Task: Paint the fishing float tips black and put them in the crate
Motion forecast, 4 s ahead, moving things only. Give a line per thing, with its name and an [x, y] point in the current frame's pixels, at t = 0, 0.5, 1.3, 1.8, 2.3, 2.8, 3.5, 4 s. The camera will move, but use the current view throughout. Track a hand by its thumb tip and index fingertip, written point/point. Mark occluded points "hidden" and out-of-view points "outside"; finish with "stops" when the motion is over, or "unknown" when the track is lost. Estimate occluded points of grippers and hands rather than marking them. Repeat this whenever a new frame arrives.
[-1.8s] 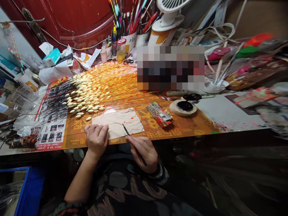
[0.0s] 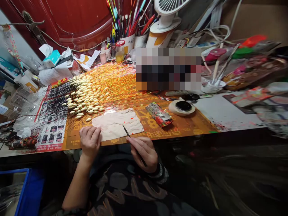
thin black paintbrush: [135, 146] [136, 146] [136, 147] [134, 146] [134, 147] [132, 146] [128, 148] [128, 150]
cream fishing float with striped tip: [97, 134] [97, 134] [91, 131] [91, 131] [90, 132] [90, 132] [91, 133] [90, 134]
left hand: [100, 133]/[101, 128] [100, 133]/[102, 128] [114, 129]/[117, 125] [114, 129]/[117, 125] [114, 129]/[117, 125] [114, 129]/[117, 125] [112, 129]/[114, 126] [109, 131]/[111, 127]
right hand: [132, 146]/[130, 139] [133, 147]/[131, 140] [133, 147]/[131, 140] [132, 146]/[130, 139] [131, 147]/[129, 141] [130, 147]/[127, 140] [127, 148]/[123, 142] [126, 150]/[123, 144]

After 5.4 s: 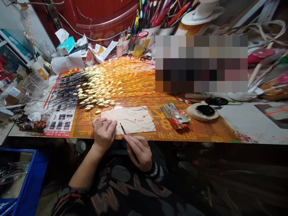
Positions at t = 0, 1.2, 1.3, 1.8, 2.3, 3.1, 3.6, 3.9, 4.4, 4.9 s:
thin black paintbrush: [130, 143] [127, 143] [127, 143] [124, 145] [123, 143] [120, 144] [118, 145] stops
cream fishing float with striped tip: [96, 126] [94, 126] [94, 126] [92, 126] [91, 126] [89, 126] stops
left hand: [115, 125]/[117, 122] [111, 126]/[113, 122] [111, 126]/[113, 122] [109, 126]/[111, 122] [108, 127]/[110, 122] [107, 127]/[109, 123] stops
right hand: [128, 145]/[126, 137] [125, 144]/[122, 138] [125, 145]/[122, 137] [123, 146]/[120, 139] [122, 145]/[119, 138] [120, 145]/[115, 138] [118, 147]/[113, 139] stops

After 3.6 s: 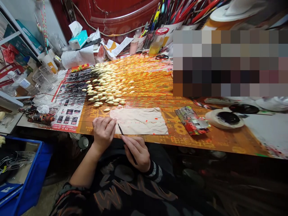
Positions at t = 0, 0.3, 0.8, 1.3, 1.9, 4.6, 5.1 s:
thin black paintbrush: [127, 144] [127, 144] [127, 144] [127, 144] [126, 143] hidden [195, 141]
cream fishing float with striped tip: [96, 123] [96, 123] [96, 123] [96, 122] [96, 122] outside hidden
left hand: [114, 125]/[117, 120] [114, 125]/[116, 120] [114, 125]/[116, 120] [113, 125]/[117, 119] [114, 125]/[117, 120] [2, 153]/outside [101, 105]/[104, 97]

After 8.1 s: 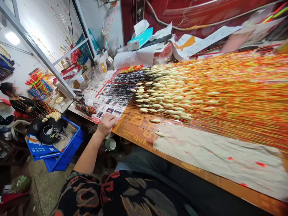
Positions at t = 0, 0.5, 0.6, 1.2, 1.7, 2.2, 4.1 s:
cream fishing float with striped tip: [160, 134] [159, 134] [159, 134] [155, 130] [158, 125] [161, 125] [165, 126]
left hand: [115, 120]/[121, 118] [115, 121]/[120, 119] [115, 120]/[120, 119] [139, 129]/[149, 122] [242, 153]/[257, 149] [238, 150]/[256, 147] [241, 151]/[259, 150]

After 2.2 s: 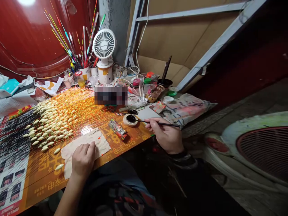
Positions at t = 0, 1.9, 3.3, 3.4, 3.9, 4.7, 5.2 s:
thin black paintbrush: [158, 123] hidden [134, 156] [133, 156] [130, 156] [126, 156] [125, 158]

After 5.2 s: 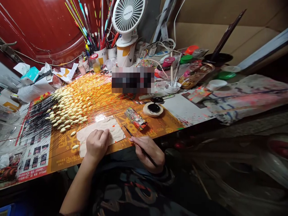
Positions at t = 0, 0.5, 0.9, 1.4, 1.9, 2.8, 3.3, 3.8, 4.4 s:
thin black paintbrush: [140, 147] [137, 147] [136, 150] [134, 149] [163, 148] [184, 110] [194, 113] [176, 134] [133, 152]
right hand: [136, 145]/[134, 139] [134, 146]/[131, 139] [132, 148]/[129, 142] [131, 148]/[127, 141] [153, 142]/[149, 135] [174, 106]/[167, 108] [178, 109]/[170, 108] [168, 130]/[161, 125] [130, 152]/[127, 145]

